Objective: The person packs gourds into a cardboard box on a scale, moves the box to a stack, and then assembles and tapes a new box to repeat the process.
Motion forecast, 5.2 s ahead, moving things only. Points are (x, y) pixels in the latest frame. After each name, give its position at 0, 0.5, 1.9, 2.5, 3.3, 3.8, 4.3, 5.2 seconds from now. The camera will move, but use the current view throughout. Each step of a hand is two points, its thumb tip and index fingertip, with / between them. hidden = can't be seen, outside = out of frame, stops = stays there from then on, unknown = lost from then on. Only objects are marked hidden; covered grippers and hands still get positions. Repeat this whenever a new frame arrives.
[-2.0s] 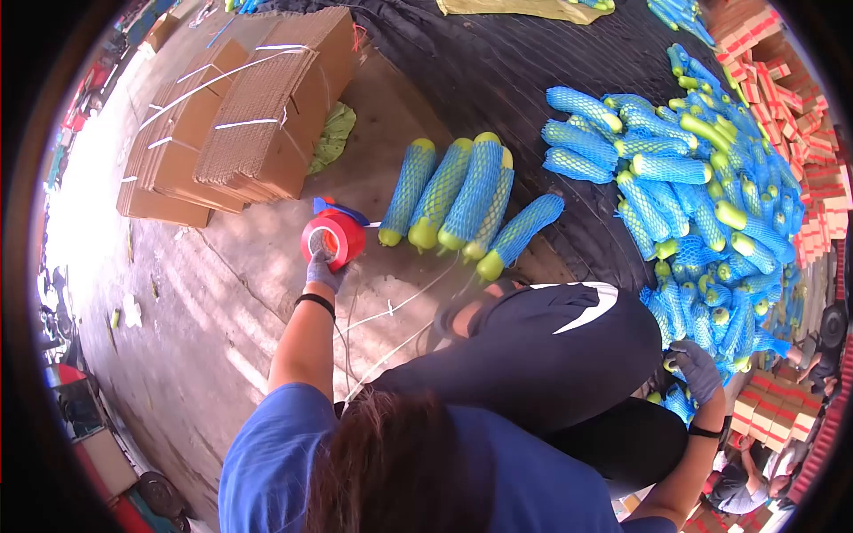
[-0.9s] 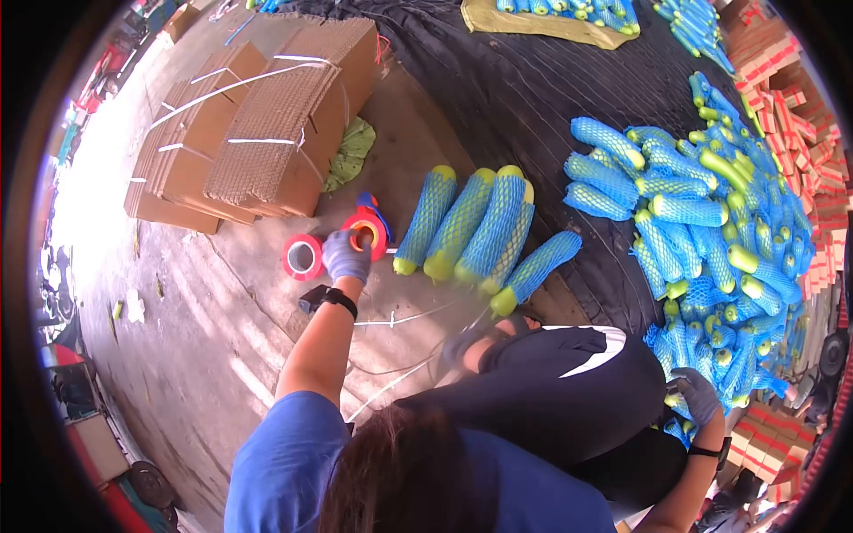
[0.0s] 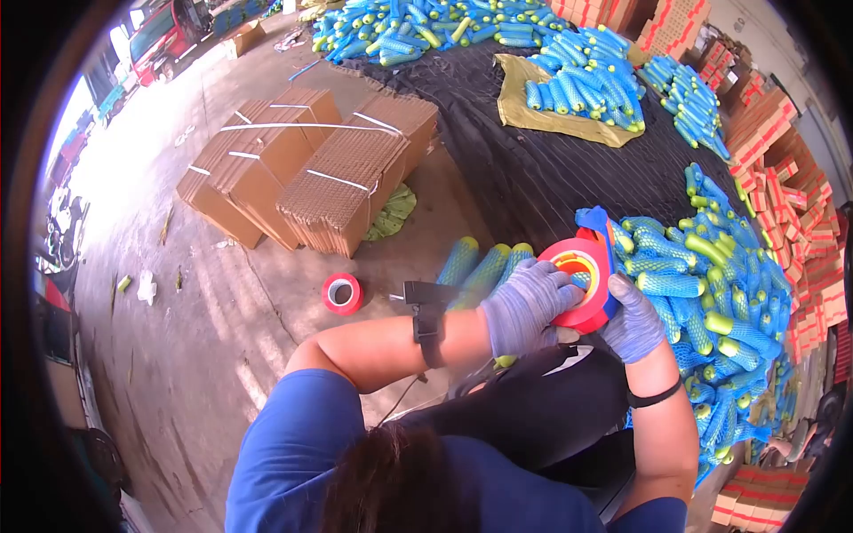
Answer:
blue tape dispenser with red tape: (581, 277) (632, 308) (680, 368) (712, 393) (755, 515) (708, 460) (646, 492) (654, 469)
bundle of flattened cardboard boxes: (357, 171) (357, 171) (385, 195) (355, 274) (738, 334) (665, 440) (626, 445) (626, 473)
left hand: (566, 335)/(573, 298) (432, 205)/(443, 189) (364, 145)/(374, 149) (275, 204)/(288, 263) unknown
right hand: (617, 278)/(585, 255) (657, 317)/(642, 301) (701, 386)/(688, 356) (731, 432)/(728, 389) unknown

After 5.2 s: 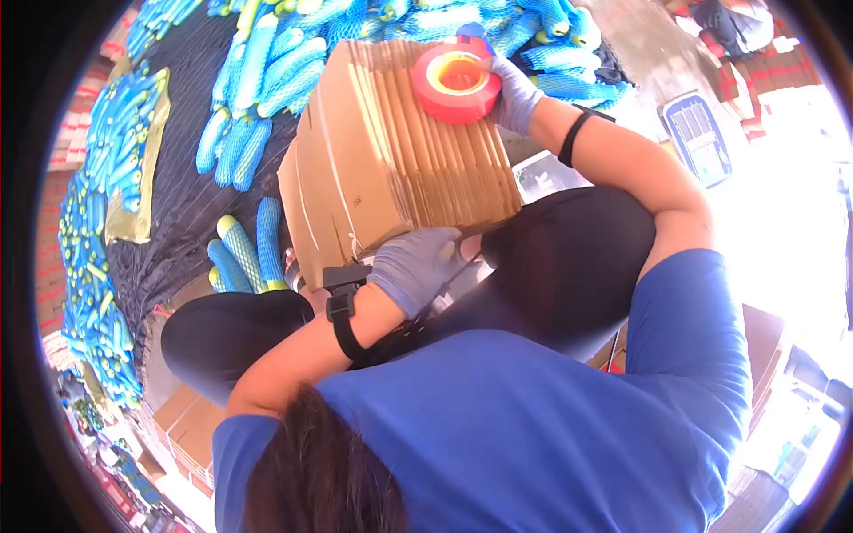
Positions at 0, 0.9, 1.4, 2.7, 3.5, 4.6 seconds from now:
blue tape dispenser with red tape: (457, 79) (470, 82) (478, 79) (286, 100) (279, 95) (370, 71)
bundle of flattened cardboard boxes: (393, 160) (400, 159) (379, 147) (345, 156) stops
left hand: (458, 259)/(455, 253) (285, 230)/(286, 232) (271, 196)/(301, 193) (304, 144)/(316, 160) (303, 168)/(314, 174) (398, 111)/(405, 121)
right hand: (475, 60)/(457, 63) (489, 63)/(472, 68) (490, 69)/(476, 80) (309, 82)/(291, 82) (295, 113)/(280, 115) (399, 59)/(382, 50)

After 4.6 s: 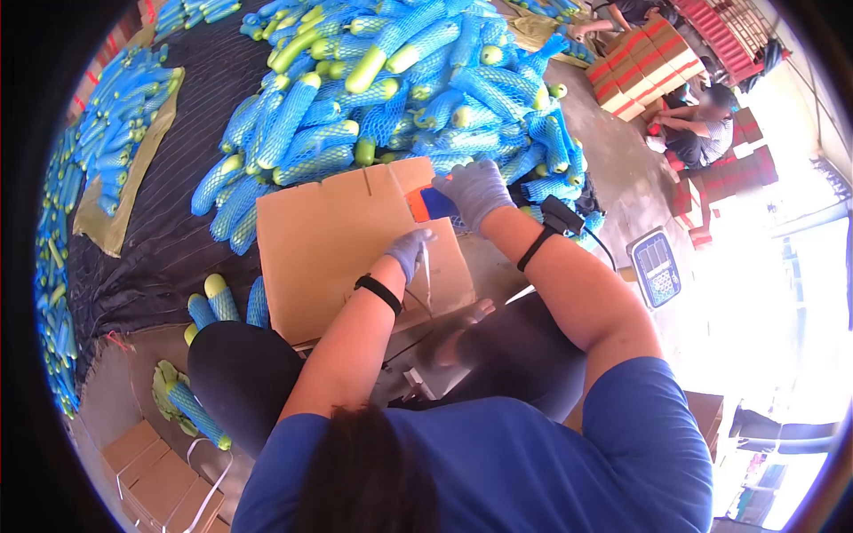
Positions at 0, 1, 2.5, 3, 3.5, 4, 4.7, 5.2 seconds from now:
blue tape dispenser with red tape: (432, 203) (392, 174) (543, 184) (447, 233) (427, 337) (421, 342) (440, 189) (465, 211)
brown cardboard box: (360, 247) (360, 247) (400, 156) (409, 227) (357, 239) (382, 196) (372, 251) (361, 234)
left hand: (425, 231)/(428, 241) (397, 254)/(403, 272) (235, 195)/(241, 150) (267, 236)/(268, 189) (268, 267)/(263, 257) (241, 195)/(232, 188) (333, 334)/(317, 301) (344, 226)/(327, 192)
right hand: (462, 202)/(447, 185) (412, 212)/(387, 195) (560, 214)/(543, 164) (475, 284)/(462, 204) (465, 338)/(433, 291) (459, 349)/(449, 297) (490, 172)/(419, 162) (497, 253)/(484, 155)

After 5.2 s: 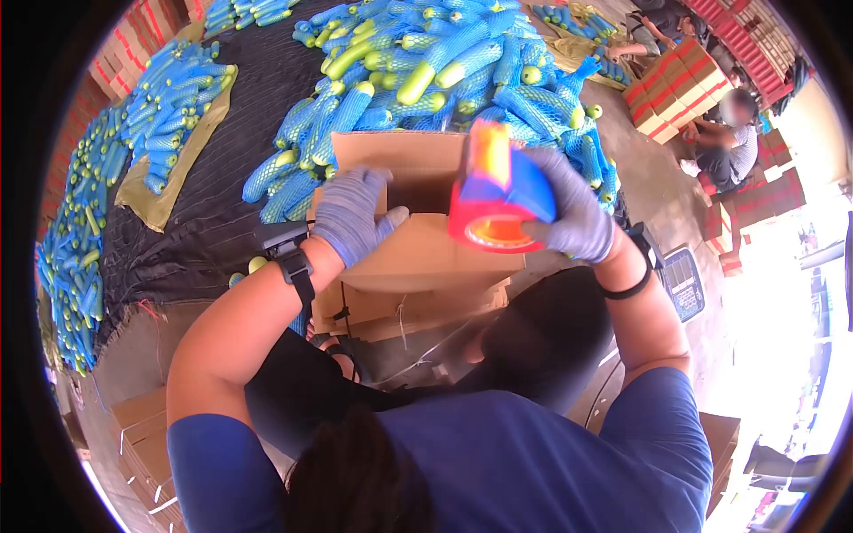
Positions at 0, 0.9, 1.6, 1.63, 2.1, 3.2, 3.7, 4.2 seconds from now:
blue tape dispenser with red tape: (500, 193) (527, 202) (459, 195) (457, 195) (450, 195) (449, 200) (463, 191) (473, 195)
brown cardboard box: (411, 220) (417, 231) (394, 237) stops
left hand: (397, 209)/(385, 179) (403, 238)/(410, 212) (388, 200)/(403, 200) (388, 198)/(404, 198) (400, 185)/(420, 190) (396, 182)/(402, 194) (457, 214)/(428, 182) (434, 178)/(445, 181)
right hand: (524, 227)/(516, 152) (567, 228)/(543, 158) (480, 236)/(477, 159) (478, 236)/(475, 160) (469, 239)/(467, 158) (482, 238)/(473, 168) (488, 234)/(486, 164) (503, 239)/(500, 173)

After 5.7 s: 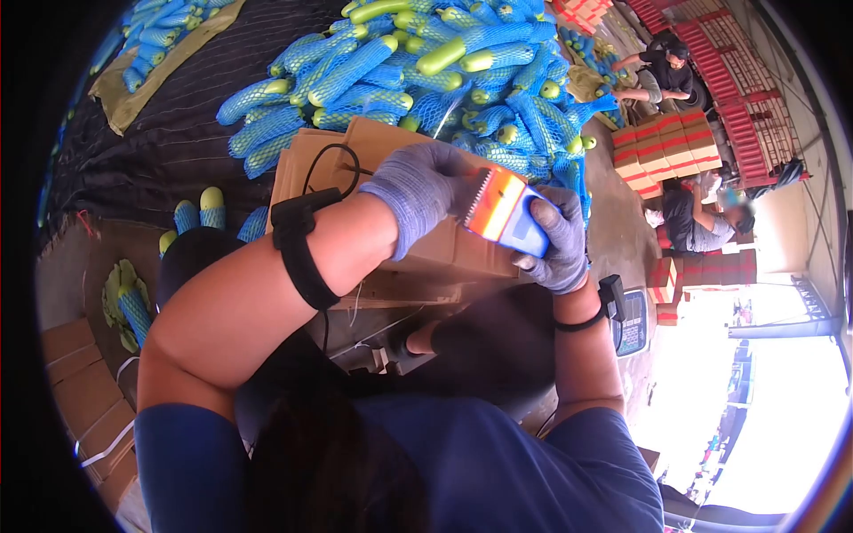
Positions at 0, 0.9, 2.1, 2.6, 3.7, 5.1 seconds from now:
blue tape dispenser with red tape: (507, 213) (423, 173) (453, 191) (599, 264) (569, 169) (575, 176)
brown cardboard box: (429, 213) (429, 213) (479, 246) (507, 231) (510, 231) (637, 260)
left hand: (471, 191)/(470, 177) (262, 135)/(262, 132) (387, 182)/(360, 110) (424, 203)/(421, 145) (381, 195)/(368, 130) (352, 256)/(352, 144)
right hand: (516, 261)/(527, 198) (460, 200)/(434, 151) (457, 227)/(429, 175) (614, 282)/(595, 254) (595, 169)/(571, 155) (601, 185)/(569, 161)

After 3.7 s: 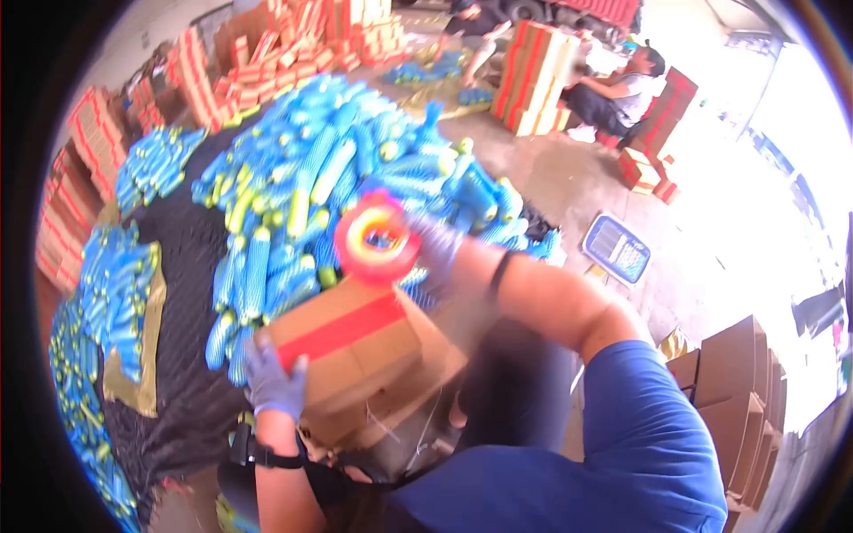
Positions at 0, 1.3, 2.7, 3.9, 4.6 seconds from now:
blue tape dispenser with red tape: (378, 240) (381, 243) (383, 221) (414, 211) (411, 247)
brown cardboard box: (340, 344) (379, 310) (331, 311) (179, 372) (203, 333)
brown cardboard box: hidden hidden hidden (322, 344) (366, 352)
left hand: (299, 364)/(261, 335) (236, 433)/(222, 380) (200, 394)/(225, 356) (190, 398)/(203, 398) (298, 360)/(290, 362)
right hand: (390, 221)/(376, 225) (402, 227)/(373, 235) (410, 205)/(372, 212) (439, 201)/(416, 193) (414, 239)/(411, 245)

